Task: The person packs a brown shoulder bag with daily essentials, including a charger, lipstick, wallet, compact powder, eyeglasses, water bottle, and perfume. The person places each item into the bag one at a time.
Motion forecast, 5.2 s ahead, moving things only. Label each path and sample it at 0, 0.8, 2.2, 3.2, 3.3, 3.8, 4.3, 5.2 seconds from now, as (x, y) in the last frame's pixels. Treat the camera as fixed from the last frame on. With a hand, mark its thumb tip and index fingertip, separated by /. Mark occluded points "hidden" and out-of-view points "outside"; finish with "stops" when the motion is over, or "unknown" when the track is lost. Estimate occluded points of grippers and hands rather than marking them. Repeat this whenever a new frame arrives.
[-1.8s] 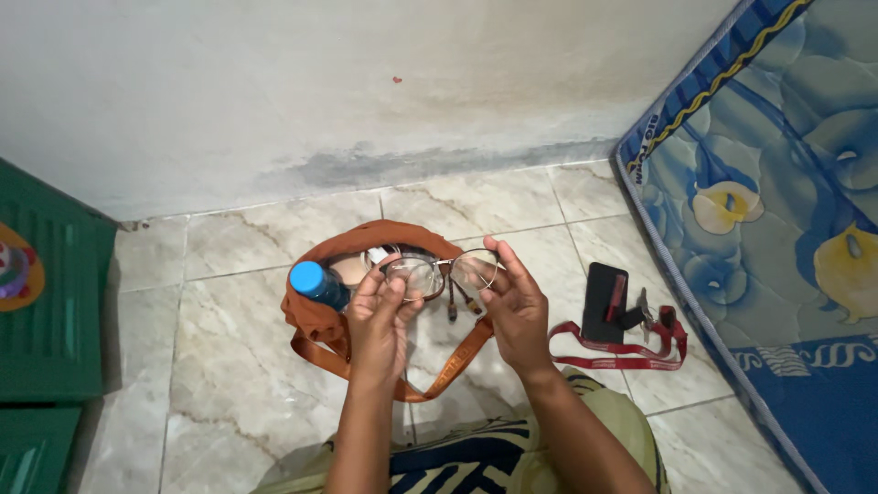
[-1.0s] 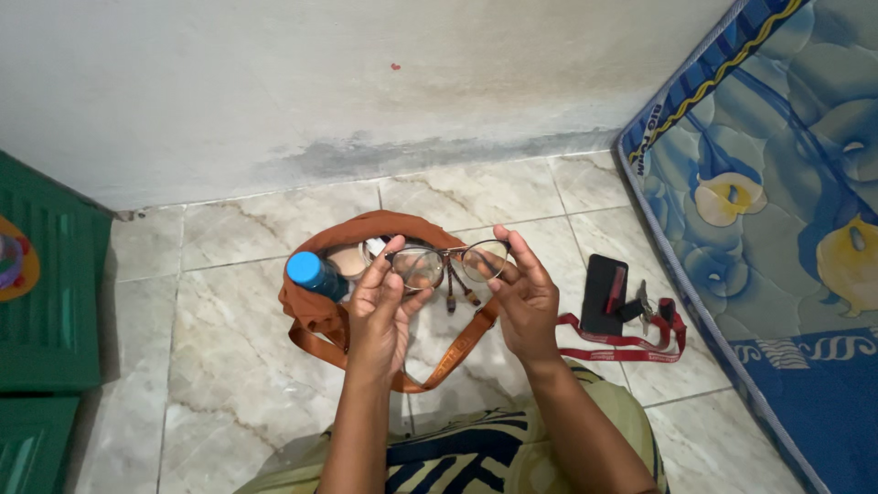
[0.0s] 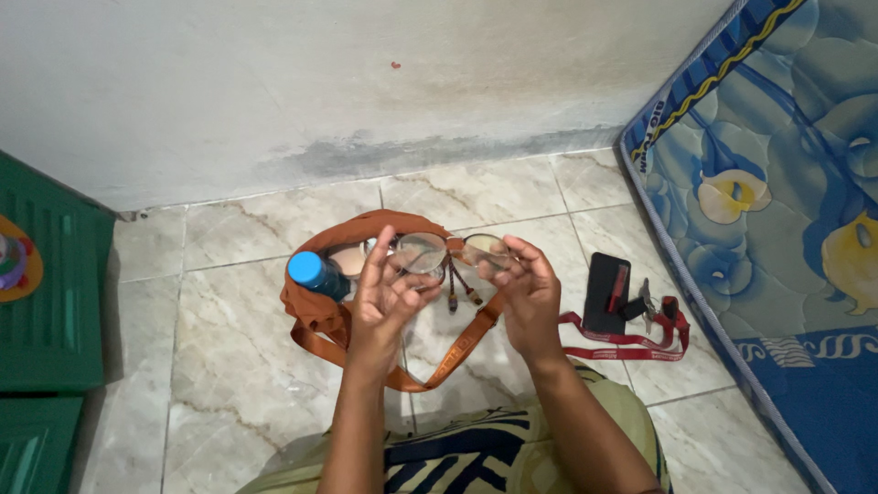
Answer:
metal-framed eyeglasses: (451, 252) (454, 267) (455, 266) (361, 276) (363, 275) (409, 276) (429, 285) (429, 285)
dark red lipstick tube: (617, 288) (617, 288) (617, 288) (617, 288) (617, 288) (617, 288) (617, 288) (548, 230)
left hand: (414, 287)/(391, 235) (428, 280)/(407, 243) (418, 276)/(418, 282) (419, 322)/(393, 320) (415, 319)/(392, 317) (412, 302)/(378, 276) (424, 296)/(410, 281) (442, 281)/(433, 244)
right hand: (499, 272)/(504, 242) (512, 254)/(502, 275) (517, 257)/(508, 240) (387, 263)/(379, 257) (392, 268)/(383, 263) (425, 274)/(408, 251) (618, 288)/(627, 286) (562, 252)/(561, 241)

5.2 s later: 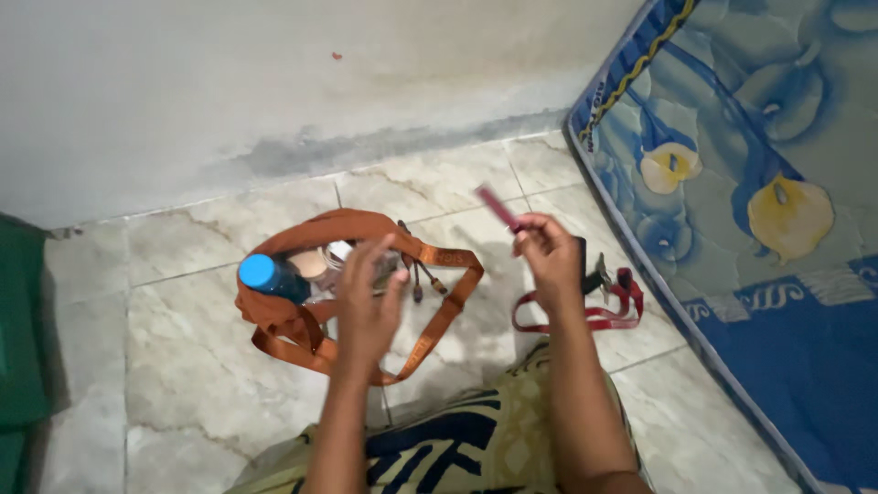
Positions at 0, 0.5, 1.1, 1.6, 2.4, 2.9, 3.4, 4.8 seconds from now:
dark red lipstick tube: (505, 214) (425, 254) (431, 250) (424, 249) (425, 252) (423, 252) (421, 255) (344, 278)
left hand: (403, 272)/(390, 237) (388, 271)/(373, 240) (386, 272)/(380, 252) (380, 272)/(370, 251) (380, 274)/(370, 254) (380, 275)/(369, 251) (383, 278)/(378, 257) (370, 310)/(366, 303)
right hand: (520, 235)/(518, 224) (464, 257)/(458, 248) (483, 244)/(468, 231) (470, 247)/(472, 228) (471, 249)/(472, 233) (469, 249)/(462, 228) (464, 250)/(459, 233) (364, 276)/(362, 268)

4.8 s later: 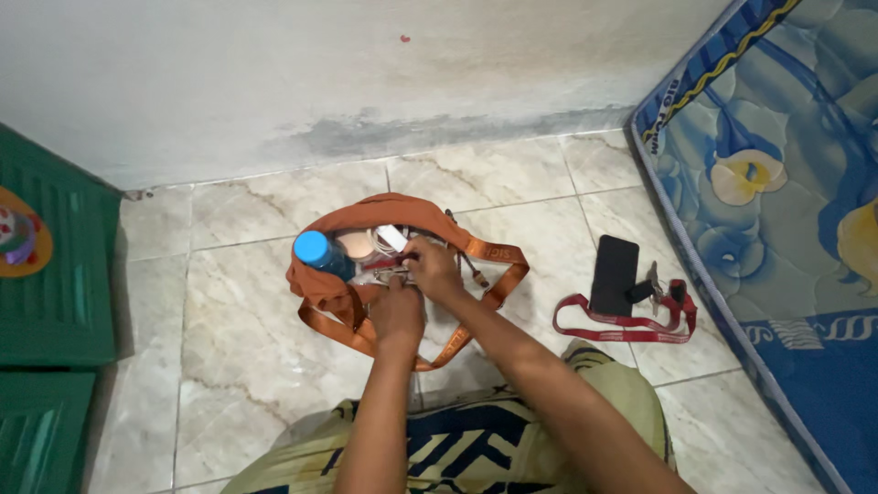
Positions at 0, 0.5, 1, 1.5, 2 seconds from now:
dark red lipstick tube: (388, 261) (403, 272) stops
keys on a red lanyard: (652, 302) (652, 302) (651, 301) (596, 285) (504, 283)
left hand: (410, 294)/(407, 287) (431, 293)/(417, 286) (435, 303)/(421, 293) (496, 298)/(481, 255) (515, 330)/(517, 296)
right hand: (408, 260)/(406, 252) (570, 229)/(580, 209) (635, 281)/(654, 270) (600, 268)/(589, 246) (527, 263)/(497, 236)

